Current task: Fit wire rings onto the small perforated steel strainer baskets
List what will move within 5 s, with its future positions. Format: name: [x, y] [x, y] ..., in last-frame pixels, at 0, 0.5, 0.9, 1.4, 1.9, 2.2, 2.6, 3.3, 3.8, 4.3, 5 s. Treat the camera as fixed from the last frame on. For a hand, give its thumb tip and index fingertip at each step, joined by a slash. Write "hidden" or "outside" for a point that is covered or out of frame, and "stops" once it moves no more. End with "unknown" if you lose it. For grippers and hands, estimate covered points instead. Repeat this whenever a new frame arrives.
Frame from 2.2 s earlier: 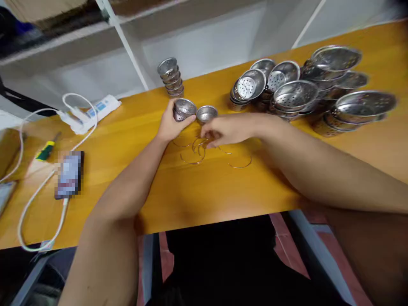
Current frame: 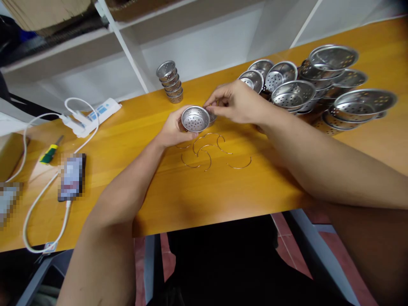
small perforated steel strainer basket: [195, 120] [190, 111] [193, 112] [193, 113] [195, 114] [193, 111] stops
thin curved wire ring: [205, 109] [201, 95] [198, 103] [201, 102] [202, 102] [199, 101] [195, 103] [196, 98] [198, 96] [204, 90] [196, 100]
left hand: [197, 139]/[199, 110] [190, 126]/[188, 99] [202, 132]/[198, 101] [197, 132]/[195, 102] [199, 136]/[197, 102] [193, 129]/[192, 100] [199, 132]/[195, 98] [191, 127]/[195, 100] [198, 128]/[196, 101] [196, 128]/[196, 101] [199, 130]/[194, 99]
right hand: [202, 112]/[201, 113] [197, 98]/[202, 99] [197, 107]/[194, 108] [196, 105]/[196, 107] [197, 108]/[201, 109] [192, 109]/[201, 111] [188, 109]/[196, 106] [192, 102]/[198, 103] [194, 101]/[201, 98] [198, 100]/[203, 94] [192, 114]/[200, 111]

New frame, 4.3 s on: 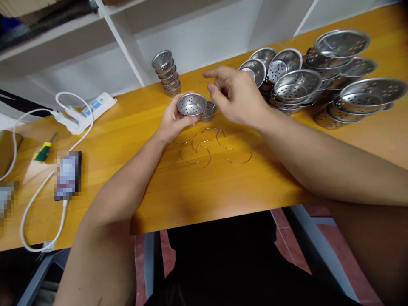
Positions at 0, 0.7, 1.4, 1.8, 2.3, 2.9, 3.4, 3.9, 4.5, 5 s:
thin curved wire ring: [202, 82] [193, 92] [194, 94] [194, 98] [193, 111] [192, 111] [193, 111] [192, 110] [191, 110] [188, 109]
left hand: [194, 123]/[194, 95] [197, 125]/[192, 92] [200, 128]/[194, 92] [205, 134]/[197, 95] [201, 125]/[199, 106] [200, 125]/[199, 107] [207, 128]/[201, 105] [204, 125]/[198, 105] [203, 125]/[198, 107] [203, 124]/[196, 101]
right hand: [196, 92]/[201, 87] [190, 108]/[198, 104] [192, 109]/[198, 101] [192, 107]/[194, 104] [197, 119]/[200, 115] [201, 120]/[200, 116] [199, 118]/[204, 114] [194, 115]/[200, 113] [195, 115]/[201, 113] [191, 118]/[196, 107]

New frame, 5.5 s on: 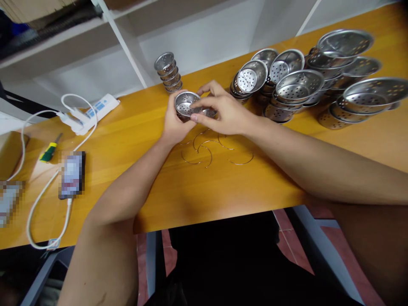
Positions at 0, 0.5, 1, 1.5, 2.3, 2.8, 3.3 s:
small perforated steel strainer basket: [187, 105] [188, 101] [173, 105] [164, 107] [161, 109] stops
small perforated steel strainer basket: [208, 112] [208, 112] [205, 112] [204, 105] [185, 106] stops
right hand: [189, 121]/[188, 112] [195, 111]/[190, 93] [204, 109]/[199, 107] [204, 116]/[202, 117] [198, 130]/[191, 130] [199, 153]/[202, 157] [195, 148]/[194, 155]

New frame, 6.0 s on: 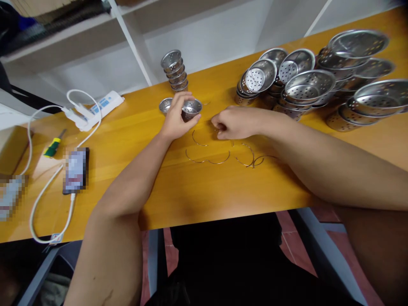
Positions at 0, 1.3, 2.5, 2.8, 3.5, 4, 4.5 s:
thin curved wire ring: [213, 128] [202, 124] [203, 105] [203, 99] [201, 96] [197, 96] [203, 92]
left hand: [201, 117]/[194, 99] [204, 119]/[196, 100] [199, 119]/[189, 90] [199, 119]/[187, 87] [200, 119]/[185, 85] [203, 118]/[193, 90] [202, 119]/[192, 92]
right hand: [219, 135]/[221, 135] [205, 126]/[198, 129] [198, 113]/[198, 110] [199, 107]/[199, 105] [197, 108]/[204, 104] [199, 108]/[203, 105] [202, 103]/[199, 102]

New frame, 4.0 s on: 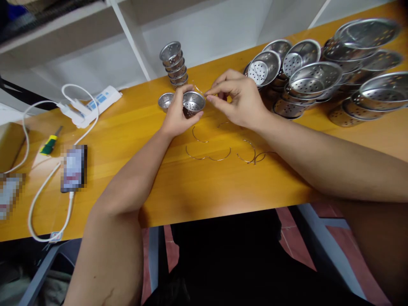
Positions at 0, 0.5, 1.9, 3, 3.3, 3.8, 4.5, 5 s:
small perforated steel strainer basket: [194, 104] [194, 104] [195, 101] [201, 102] [200, 102] [202, 103] [202, 105] [198, 105]
thin curved wire ring: [198, 89] [204, 85] [203, 88] [206, 88] [206, 88] [202, 88] [201, 93] [201, 103]
left hand: [203, 114]/[194, 84] [203, 115]/[193, 86] [204, 118]/[193, 88] [208, 118]/[203, 88] [207, 119]/[199, 87] [212, 124]/[204, 88] [212, 125]/[205, 92] [206, 118]/[204, 97]
right hand: [200, 102]/[204, 99] [204, 96]/[200, 96] [205, 94]/[206, 94] [205, 99]/[209, 95] [200, 99]/[209, 99] [201, 101]/[208, 96] [200, 102]/[206, 104] [206, 116]/[210, 107]

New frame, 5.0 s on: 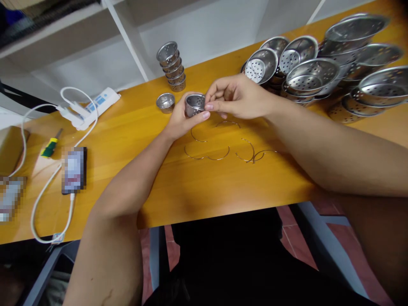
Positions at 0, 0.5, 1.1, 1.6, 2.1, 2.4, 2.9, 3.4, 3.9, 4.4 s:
small perforated steel strainer basket: [196, 105] [197, 106] [197, 107] [196, 107] [194, 101] [193, 101] [193, 99] [199, 90] [200, 95] [200, 95]
left hand: [204, 118]/[202, 97] [206, 123]/[202, 99] [206, 123]/[202, 99] [206, 123]/[201, 100] [206, 114]/[194, 89] [207, 113]/[194, 89] [207, 113]/[195, 82] [203, 110]/[191, 82] [202, 114]/[193, 88] [203, 113]/[195, 84]
right hand: [202, 117]/[207, 107] [201, 109]/[209, 103] [199, 110]/[206, 104] [198, 111]/[206, 106] [197, 110]/[202, 95] [198, 110]/[198, 109] [195, 118]/[200, 110] [197, 113]/[205, 103] [197, 116]/[204, 109] [197, 117]/[201, 109]

